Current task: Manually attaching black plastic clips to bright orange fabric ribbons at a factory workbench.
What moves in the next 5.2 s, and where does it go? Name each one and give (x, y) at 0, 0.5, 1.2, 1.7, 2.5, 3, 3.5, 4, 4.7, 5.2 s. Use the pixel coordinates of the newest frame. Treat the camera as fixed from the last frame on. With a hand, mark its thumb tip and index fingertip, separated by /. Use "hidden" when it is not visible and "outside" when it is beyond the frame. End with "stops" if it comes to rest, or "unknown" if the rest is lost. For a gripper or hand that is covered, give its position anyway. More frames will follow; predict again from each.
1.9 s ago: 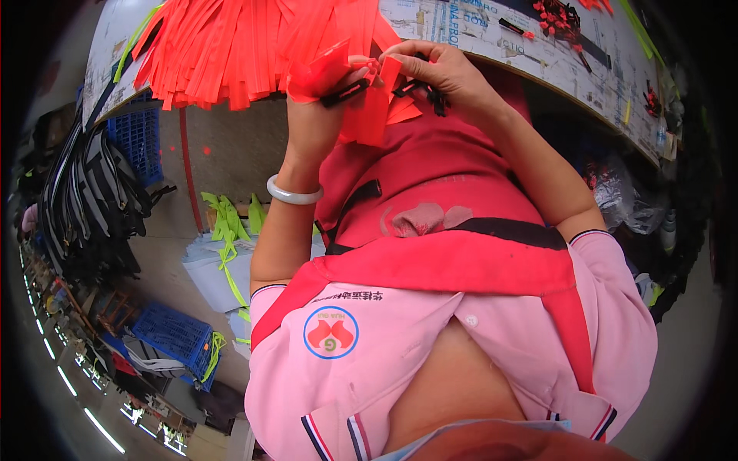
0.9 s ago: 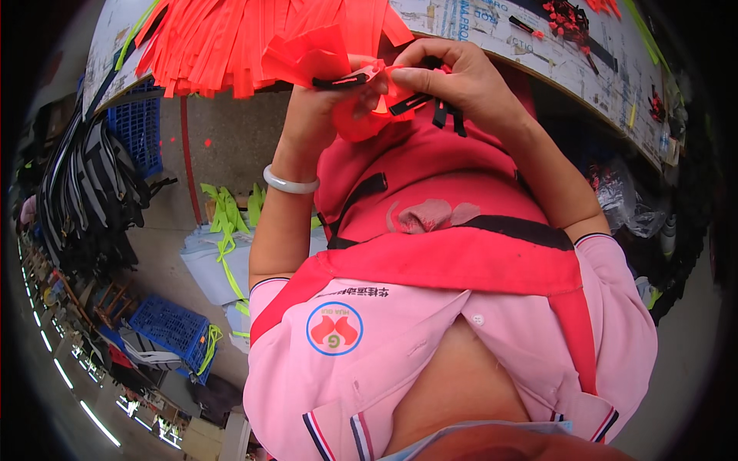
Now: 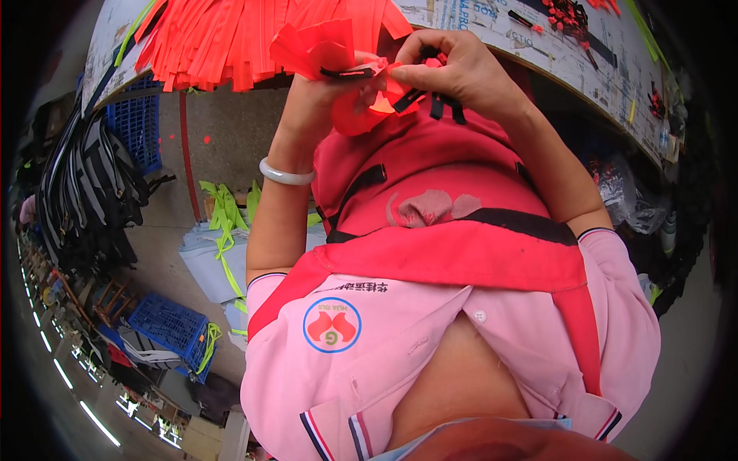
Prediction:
bundle of orange ribbons: (316, 52) (322, 47) (353, 68) (349, 66) (397, 44) (415, 39) (407, 37) (357, 38) (310, 67) (334, 41)
bunch of black clips: (446, 106) (434, 91) (423, 104) (417, 107) (467, 89) (474, 89) (482, 89) (446, 118) (405, 21) (429, 61)
orange ribbon: (383, 83) (390, 83) (387, 90) (387, 100) (437, 91) (452, 91) (453, 75) (415, 64) (361, 10) hidden
black clip: (348, 73) (356, 71) (364, 94) (363, 92) (430, 67) (446, 62) (443, 76) hidden hidden hidden
black clip: (408, 99) (400, 77) (394, 90) (390, 90) (446, 71) (454, 58) (470, 87) (419, 102) hidden hidden
left hand: (370, 70)/(378, 63) (376, 65)/(380, 55) (374, 71)/(383, 54) (377, 84)/(381, 57) (425, 53)/(432, 51) (446, 52)/(453, 47) (449, 46)/(450, 42) (396, 36)/(398, 33) (336, 53)/(349, 55) (371, 47)/(384, 45)
right hand: (397, 75)/(403, 74) (397, 53)/(397, 57) (389, 71)/(389, 53) (390, 73)/(391, 57) (446, 47)/(445, 54) (456, 33)/(462, 37) (461, 52)/(457, 55) (419, 82)/(410, 73) outside (386, 39)/(379, 35)

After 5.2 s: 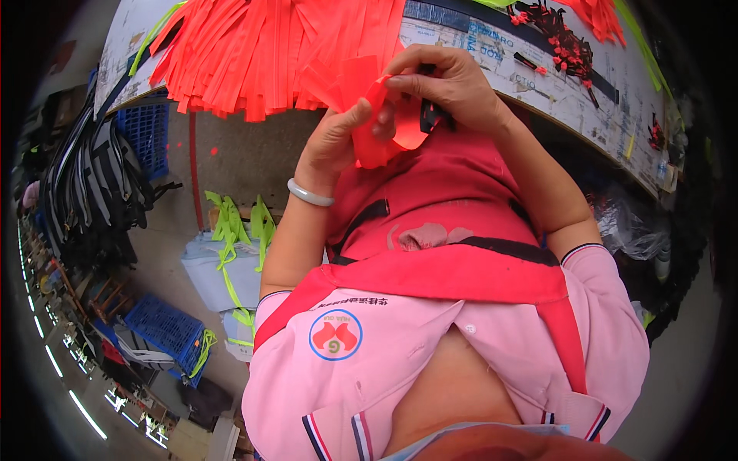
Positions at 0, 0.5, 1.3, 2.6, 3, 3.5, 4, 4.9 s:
bundle of orange ribbons: (344, 88) (338, 79) (394, 121) (370, 110) (377, 102) (375, 98) (393, 106) (370, 105)
bunch of black clips: (431, 113) (451, 126) (432, 146) (470, 134) (473, 157) (470, 157) (466, 156) (486, 180)
orange ribbon: (376, 101) (392, 100) (405, 145) (415, 151) (422, 142) (424, 135) (426, 142) (420, 143)
black clip: hidden hidden hidden (430, 114) (448, 143) (448, 127) (444, 127) (437, 128)
left hand: (378, 97)/(390, 93) (380, 74)/(382, 70) (418, 114)/(408, 105) (410, 124)/(412, 119) (416, 115)/(419, 108) (415, 111)/(422, 107) (422, 121)/(426, 116) (407, 115)/(410, 106)
right hand: (392, 90)/(386, 84) (416, 74)/(412, 79) (401, 111)/(401, 120) (439, 93)/(418, 92) (438, 111)/(429, 110) (446, 104)/(435, 98) (441, 116)/(439, 105) (463, 133)/(458, 117)

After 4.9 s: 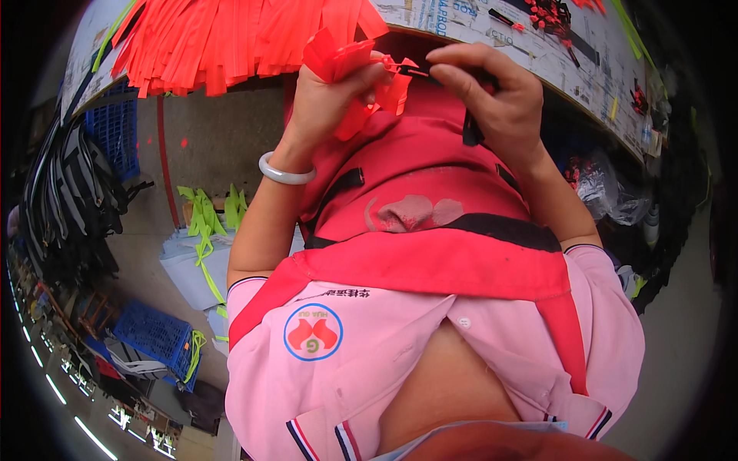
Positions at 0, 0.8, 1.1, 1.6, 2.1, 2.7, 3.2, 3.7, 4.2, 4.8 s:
bundle of orange ribbons: (338, 59) (320, 60) (319, 57) (329, 57) (345, 70) (349, 70) (351, 74) (361, 65) (358, 68) (369, 61)
bunch of black clips: (473, 124) (461, 117) (454, 124) (451, 120) (422, 118) (415, 120) (415, 123) (418, 114) (415, 114) (393, 122)
orange ribbon: (394, 92) (402, 82) (392, 89) (395, 90) (375, 99) (372, 101) (370, 101) (378, 96) (373, 100) (406, 81)
black clip: (413, 71) (377, 104) (373, 107) (387, 111) (392, 101) (393, 108) (387, 106) (395, 100) (388, 102) (374, 111)
left hand: (379, 66)/(382, 58) (367, 70)/(377, 64) (371, 72)/(378, 67) (379, 78)/(383, 79) (378, 80)/(383, 69) (381, 83)/(388, 74) (382, 80)/(387, 74) (383, 74)/(387, 64) (380, 74)/(387, 66) (400, 69)/(398, 68)
right hand: (442, 75)/(436, 59) (425, 60)/(408, 64) (404, 82)/(400, 82) (403, 78)/(401, 78) (388, 84)/(391, 69) (388, 83)/(394, 68) (384, 88)/(388, 73) (390, 72)/(392, 60) (389, 77)/(392, 63) (376, 95)/(377, 83)

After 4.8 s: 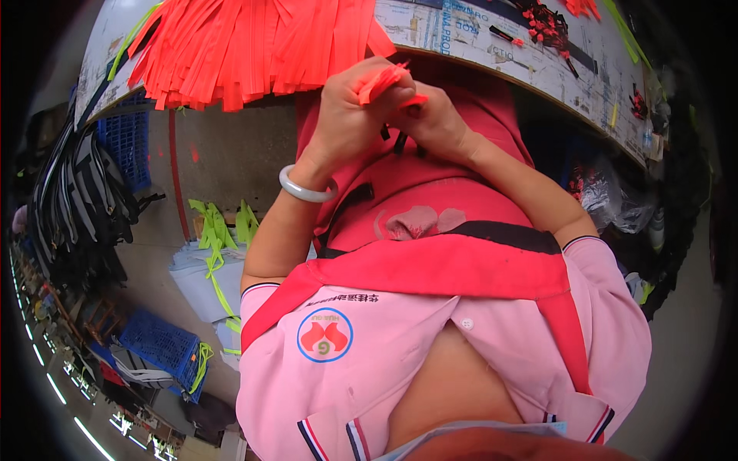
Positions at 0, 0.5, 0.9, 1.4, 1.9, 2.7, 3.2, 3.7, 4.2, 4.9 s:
bundle of orange ribbons: (378, 83) (289, 123) (301, 82) (352, 93) (327, 89) (318, 89) (341, 92) (384, 115) (374, 94) (355, 103)
bunch of black clips: (401, 141) outside (372, 37) (377, 79) (415, 91) (425, 117) (430, 133) (439, 138) (416, 122) (456, 115)
orange ribbon: (413, 101) (356, 17) hidden hidden hidden hidden hidden hidden hidden hidden
orange ribbon: hidden hidden hidden (339, 57) (366, 83) (372, 146) (381, 120) (400, 104) (386, 144) (397, 126)
left hand: (407, 90)/(405, 89) (272, 85)/(278, 81) (335, 77)/(341, 72) (386, 105)/(386, 97) (334, 68)/(351, 62) (332, 79)/(341, 82) (371, 101)/(369, 100) (385, 100)/(387, 91) (401, 111)/(398, 113) (385, 111)/(386, 113)
right hand: (385, 115)/(385, 103) outside (342, 39)/(338, 33) (334, 51)/(330, 50) (372, 51)/(370, 57) (382, 153)/(367, 145) (389, 97)/(389, 90) (387, 98)/(389, 102) (379, 67)/(385, 70) (410, 70)/(416, 100)

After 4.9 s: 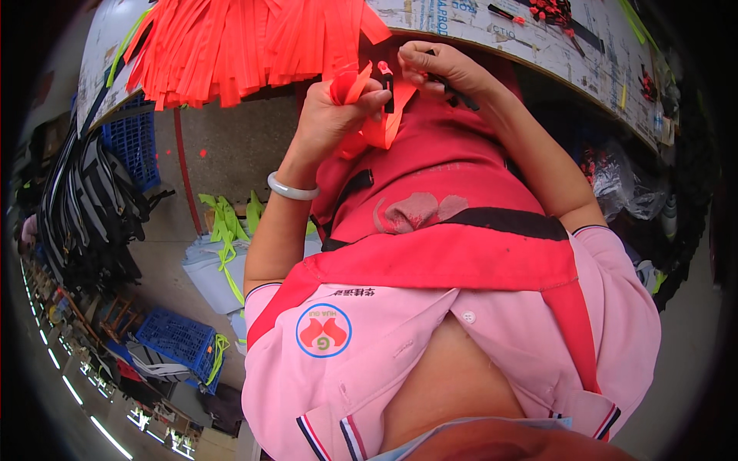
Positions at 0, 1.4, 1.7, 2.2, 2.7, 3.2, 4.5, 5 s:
bundle of orange ribbons: (351, 88) (356, 84) (346, 81) (328, 78) (313, 74) (313, 74) (312, 74) (342, 84)
bunch of black clips: (457, 95) hidden hidden (444, 117) (446, 119) (445, 119) (438, 117) (418, 80)
orange ribbon: (395, 109) (384, 118) (382, 116) (391, 104) (385, 101) (384, 101) (375, 104) (372, 116)
black clip: (387, 88) hidden hidden (372, 104) (367, 103) (367, 102) (383, 98) (385, 106)
left hand: (382, 95)/(384, 96) (375, 91)/(382, 91) (372, 90)/(378, 86) (363, 77)/(370, 68) (353, 75)/(364, 71) (351, 75)/(366, 73) (357, 80)/(366, 80) (365, 88)/(369, 74)
right hand: (405, 50)/(415, 81) (383, 91)/(387, 77) (385, 94)/(383, 81) (387, 84)/(381, 85) (378, 78)/(383, 79) (379, 77)/(384, 78) (377, 77)/(377, 77) (373, 91)/(372, 75)

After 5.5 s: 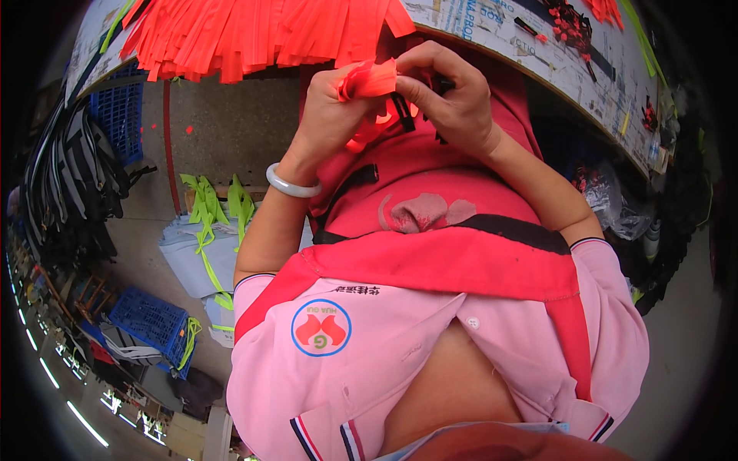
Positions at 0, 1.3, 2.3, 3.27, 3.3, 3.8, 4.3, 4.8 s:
bundle of orange ribbons: (367, 81) (421, 74) (413, 37) (381, 45) (381, 47) (314, 96) (340, 83) (353, 73)
bunch of black clips: (442, 88) (486, 110) (488, 115) (477, 46) (476, 44) (465, 1) (389, 12) (434, 16)
orange ribbon: (381, 118) (459, 93) (443, 83) (422, 91) (414, 95) (375, 19) hidden hidden
black clip: (402, 112) (453, 67) (429, 75) (415, 88) (402, 101) outside hidden hidden
left hand: (386, 89)/(390, 79) (447, 51)/(453, 54) (441, 44)/(443, 39) (419, 50)/(423, 50) (421, 50)/(424, 51) (303, 44)/(305, 37) (367, 49)/(371, 39) (364, 34)/(388, 43)
right hand: (395, 84)/(397, 70) (465, 47)/(462, 50) (452, 58)/(450, 52) (418, 76)/(414, 68) (415, 82)/(410, 73) outside (349, 23)/(332, 13) (388, 18)/(379, 21)

